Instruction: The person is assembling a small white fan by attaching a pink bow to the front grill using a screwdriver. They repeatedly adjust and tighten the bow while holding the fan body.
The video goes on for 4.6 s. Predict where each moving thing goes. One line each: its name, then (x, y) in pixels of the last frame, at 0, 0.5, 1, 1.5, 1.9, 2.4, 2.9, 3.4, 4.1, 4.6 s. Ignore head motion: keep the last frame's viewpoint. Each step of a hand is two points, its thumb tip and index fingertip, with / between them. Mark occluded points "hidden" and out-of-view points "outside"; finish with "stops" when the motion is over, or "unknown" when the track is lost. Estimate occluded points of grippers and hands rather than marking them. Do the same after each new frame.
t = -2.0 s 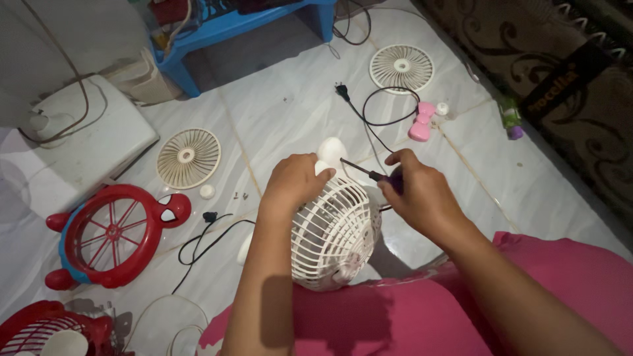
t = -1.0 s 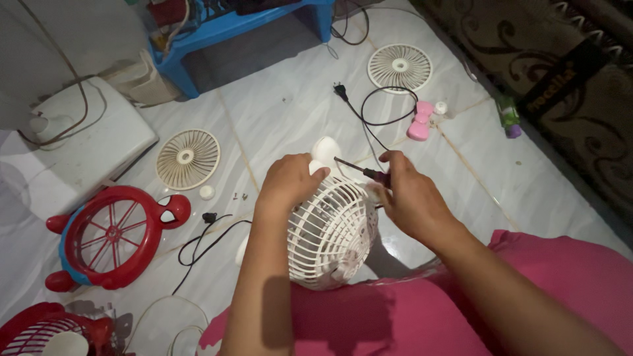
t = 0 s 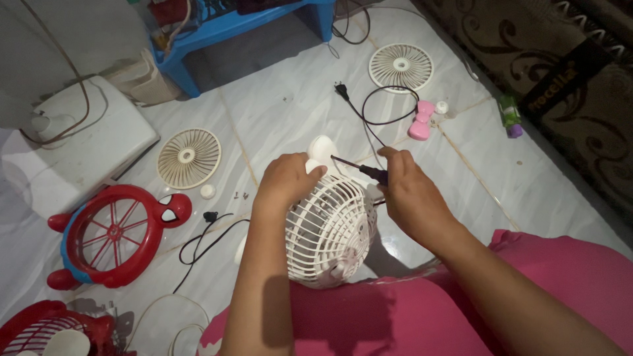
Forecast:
right hand: (379, 186)/(382, 150) (376, 173)/(385, 154) (386, 180)/(389, 169) (373, 175)/(385, 161) (378, 182)/(381, 151) (376, 175)/(383, 163) (380, 178)/(384, 149) (384, 189)/(380, 160) (381, 175)/(382, 152) (386, 159)/(384, 163)

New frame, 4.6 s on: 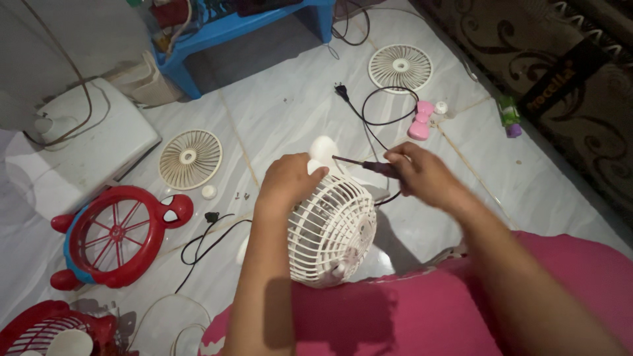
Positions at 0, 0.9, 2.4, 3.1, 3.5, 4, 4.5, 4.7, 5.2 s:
small white fan: (327, 221) (361, 166) (345, 188) (335, 178) (339, 177) (330, 181) (340, 188) (343, 196) (341, 206)
purple-handled screwdriver: (371, 166) (448, 100) (459, 86) (449, 124) (443, 124) (439, 126) (408, 72) (332, 122) (307, 146)
left hand: (327, 171)/(310, 170) (321, 163)/(306, 136) (309, 160)/(291, 144) (286, 152)/(272, 132) (295, 154)/(280, 130) (282, 157)/(272, 135) (288, 161)/(280, 142) (294, 162)/(284, 142) (302, 166)/(295, 146)
right hand: (388, 156)/(386, 160) (414, 122)/(416, 109) (448, 86)/(438, 97) (441, 131)/(449, 129) (435, 131)/(443, 130) (438, 132)/(443, 133) (393, 86)/(395, 87) (325, 134)/(322, 131) (308, 161)/(302, 153)

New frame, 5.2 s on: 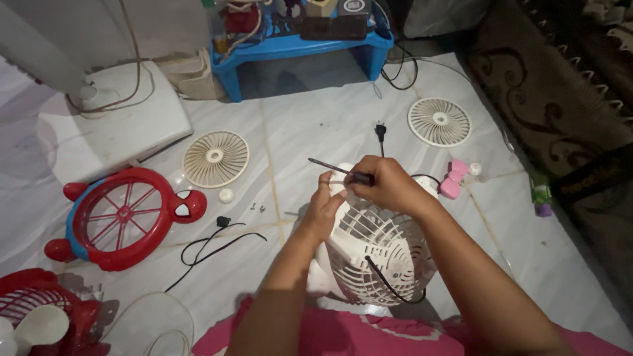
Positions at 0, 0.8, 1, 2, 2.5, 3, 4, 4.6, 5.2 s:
small white fan: (371, 240) (374, 236) (376, 235) (372, 204) (367, 197) stops
purple-handled screwdriver: (356, 176) (402, 207) (405, 213) (388, 207) (390, 204) (386, 202) (389, 196) (387, 199) (387, 201)
left hand: (342, 193)/(337, 172) (342, 190)/(335, 172) (346, 191)/(340, 171) (342, 185)/(326, 159) (339, 184)/(320, 156) stops
right hand: (353, 190)/(349, 182) (412, 218)/(399, 196) (413, 230)/(405, 205) (405, 230)/(399, 207) (400, 221)/(412, 184) (400, 222)/(407, 191) (403, 213)/(421, 185) (403, 218)/(410, 188) (407, 205)/(414, 189)

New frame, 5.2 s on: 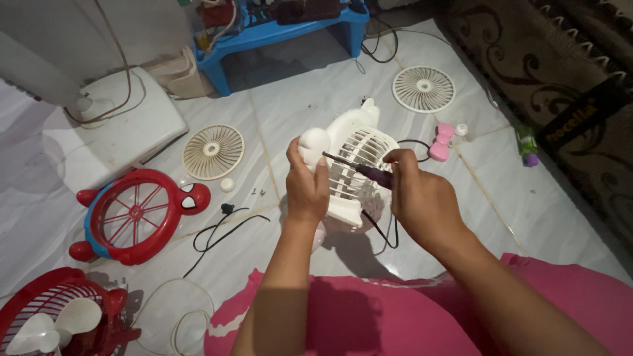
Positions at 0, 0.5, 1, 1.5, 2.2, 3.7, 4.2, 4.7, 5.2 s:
purple-handled screwdriver: (368, 171) (364, 165) (370, 169) (367, 170) (377, 162) (374, 177) (376, 170) (381, 184) (377, 187)
left hand: (320, 161)/(298, 136) (316, 159)/(293, 136) (320, 160)/(299, 135) (318, 159)/(297, 135) (329, 155)/(303, 133) (329, 156)/(307, 131) (330, 157)/(308, 132) (336, 162)/(314, 132) (337, 166)/(319, 134)
right hand: (387, 173)/(393, 156) (383, 183)/(385, 167) (383, 179)/(393, 160) (379, 185)/(389, 155) (391, 176)/(395, 155) (384, 186)/(392, 164) (389, 187)/(399, 157) (382, 193)/(388, 180) (383, 196)/(384, 185)

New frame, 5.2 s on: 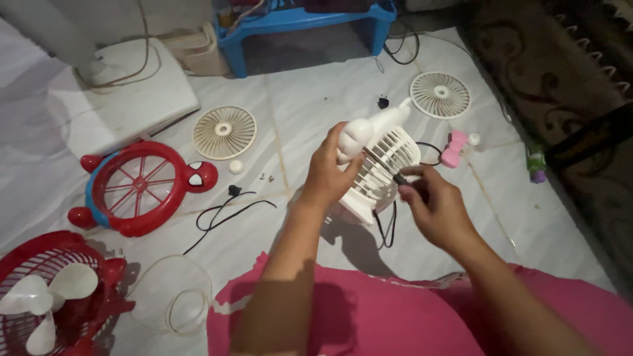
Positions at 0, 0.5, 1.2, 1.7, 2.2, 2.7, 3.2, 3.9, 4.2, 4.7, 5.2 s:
small white fan: (376, 163) (372, 163) (361, 167) (386, 179) (356, 180) (370, 189) (378, 184) (370, 196) (368, 196) (367, 197) (372, 196)
purple-handled screwdriver: (400, 180) (397, 180) (469, 141) (449, 126) (445, 126) (491, 148) (472, 129) (346, 141) (340, 142) (353, 134) (439, 127)
left hand: (361, 156)/(347, 121) (356, 155)/(343, 123) (326, 161)/(324, 130) (333, 173)/(338, 151) (332, 158)/(325, 163) (345, 177)/(339, 174) (358, 184)/(352, 166) (351, 188)/(347, 174) (351, 188)/(347, 175) (352, 191)/(350, 176) (344, 189)/(345, 175)
right hand: (405, 189)/(406, 178) (400, 197)/(406, 184) (447, 149)/(448, 153) (429, 132)/(426, 122) (442, 120)/(444, 126) (474, 161)/(490, 156) (455, 140)/(468, 135) (350, 162)/(352, 147) (350, 161)/(351, 150) (350, 169)/(359, 142) (435, 141)/(437, 133)

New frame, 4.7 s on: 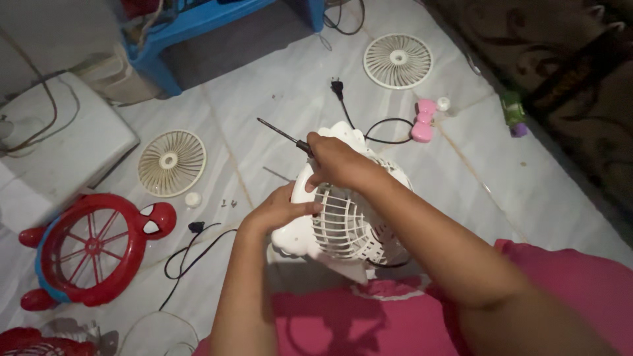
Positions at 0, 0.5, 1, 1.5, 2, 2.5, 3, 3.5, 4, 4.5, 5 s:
small white fan: (338, 210) (345, 205) (333, 211) (324, 204) (328, 197) (328, 196) (327, 197) (328, 195) (322, 190) stops
purple-handled screwdriver: (305, 147) (392, 127) (386, 197) (356, 211) (353, 188) (345, 187) (348, 194) (353, 194) (344, 187) stops
left hand: (319, 209)/(316, 188) (312, 207)/(312, 188) (290, 221)/(298, 195) (298, 207)/(298, 193) (313, 200)/(303, 182) (317, 202)/(306, 184) (318, 201)/(307, 183) (318, 200)/(307, 186) (312, 195)/(300, 181) stops
right hand: (310, 187)/(314, 155) (390, 144)/(392, 132) (399, 211)/(387, 190) (386, 226)/(367, 204) (376, 198)/(360, 181) (370, 205)/(350, 181) (355, 207)/(348, 171) (354, 201)/(357, 167) (359, 188)/(363, 166) (356, 189)/(358, 164) (359, 200)/(357, 163)

